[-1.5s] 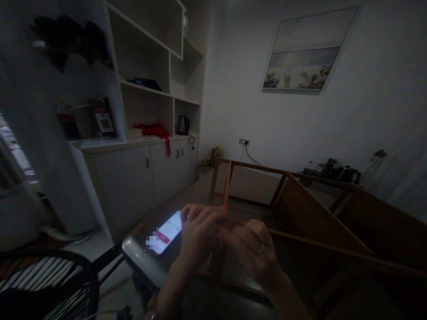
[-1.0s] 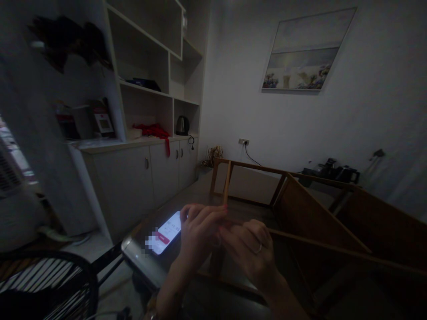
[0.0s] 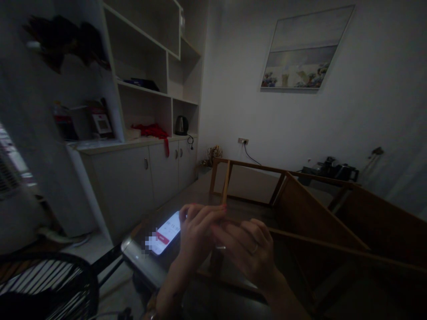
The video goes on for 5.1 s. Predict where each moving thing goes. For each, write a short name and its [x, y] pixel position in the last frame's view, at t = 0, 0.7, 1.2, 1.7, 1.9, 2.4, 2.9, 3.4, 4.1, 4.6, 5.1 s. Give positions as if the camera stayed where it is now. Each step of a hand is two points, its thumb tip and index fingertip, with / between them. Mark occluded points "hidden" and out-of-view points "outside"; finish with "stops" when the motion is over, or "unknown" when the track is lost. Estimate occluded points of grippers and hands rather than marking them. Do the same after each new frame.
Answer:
right hand: [223, 237]/[215, 230] [218, 243]/[230, 249] [218, 238]/[219, 243] [222, 243]/[207, 237] [218, 244]/[205, 240] [215, 247]/[211, 243] [218, 250]/[210, 245] [210, 245]/[214, 251] [216, 252]/[205, 245] [225, 251]/[216, 248] [223, 253]/[212, 246]

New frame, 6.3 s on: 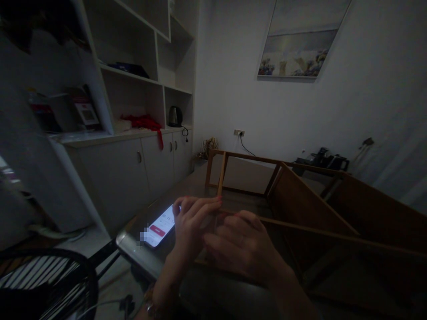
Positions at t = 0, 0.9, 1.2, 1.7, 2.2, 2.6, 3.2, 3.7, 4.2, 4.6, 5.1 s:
right hand: [211, 245]/[206, 241] [219, 240]/[214, 236] [214, 245]/[203, 235] [213, 245]/[203, 236] [216, 244]/[207, 237] [221, 235]/[213, 228] [230, 235]/[219, 229] [234, 240]/[221, 229] [221, 240]/[211, 236] [216, 243]/[210, 238] [216, 241]/[212, 240]

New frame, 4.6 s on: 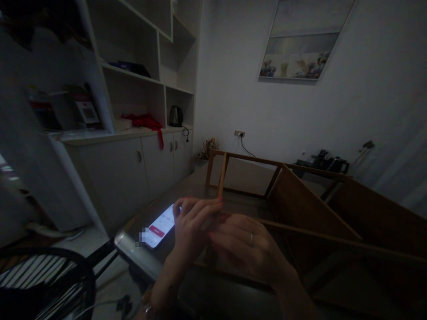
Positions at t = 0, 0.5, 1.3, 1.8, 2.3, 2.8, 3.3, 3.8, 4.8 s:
right hand: [217, 245]/[210, 240] [217, 244]/[212, 242] [218, 243]/[208, 239] [204, 247]/[212, 246] [209, 242]/[205, 233] [217, 240]/[207, 229] [218, 245]/[210, 238] [214, 239]/[214, 241] [208, 245]/[208, 242]

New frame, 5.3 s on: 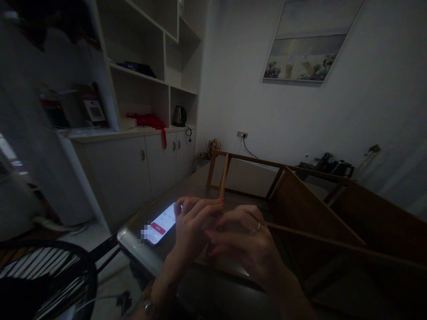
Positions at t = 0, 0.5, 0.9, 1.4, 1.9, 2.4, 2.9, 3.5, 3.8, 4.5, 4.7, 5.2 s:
silver L-shaped hex key: [213, 235] hidden hidden hidden hidden [217, 223] hidden hidden hidden [218, 221] [216, 226] [217, 226]
right hand: [213, 248]/[210, 236] [211, 236]/[212, 239] [211, 237]/[214, 229] [207, 242]/[205, 237] [210, 241]/[205, 240] [210, 242]/[210, 244] [215, 238]/[205, 224] [208, 245]/[206, 244] [213, 241]/[208, 237] [209, 243]/[212, 241] [211, 239]/[217, 239] [217, 238]/[209, 235]

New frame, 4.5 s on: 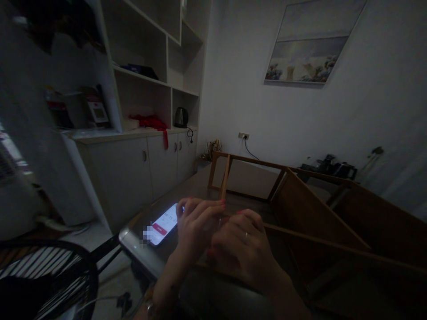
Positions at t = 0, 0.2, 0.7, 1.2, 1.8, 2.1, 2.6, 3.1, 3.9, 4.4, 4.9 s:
right hand: [211, 245]/[214, 243] [213, 241]/[219, 241] [219, 240]/[211, 237] [213, 246]/[216, 248] [214, 249]/[206, 242] [210, 251]/[206, 245] [203, 243]/[201, 237] [210, 245]/[201, 234] [213, 247]/[203, 235] [212, 252]/[199, 244] [214, 253]/[199, 240]

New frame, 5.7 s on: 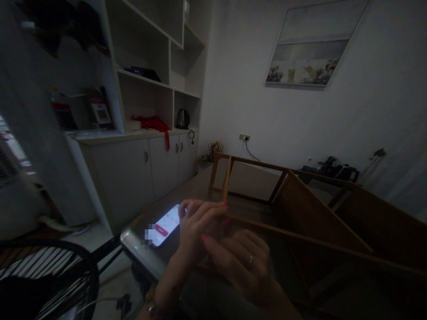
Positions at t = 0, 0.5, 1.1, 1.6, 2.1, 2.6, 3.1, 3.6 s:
right hand: [213, 252]/[205, 240] [220, 252]/[207, 238] [221, 248]/[209, 234] [220, 257]/[207, 240] [215, 240]/[213, 240] [219, 249]/[209, 236] [220, 243]/[217, 236] [215, 242]/[216, 238]

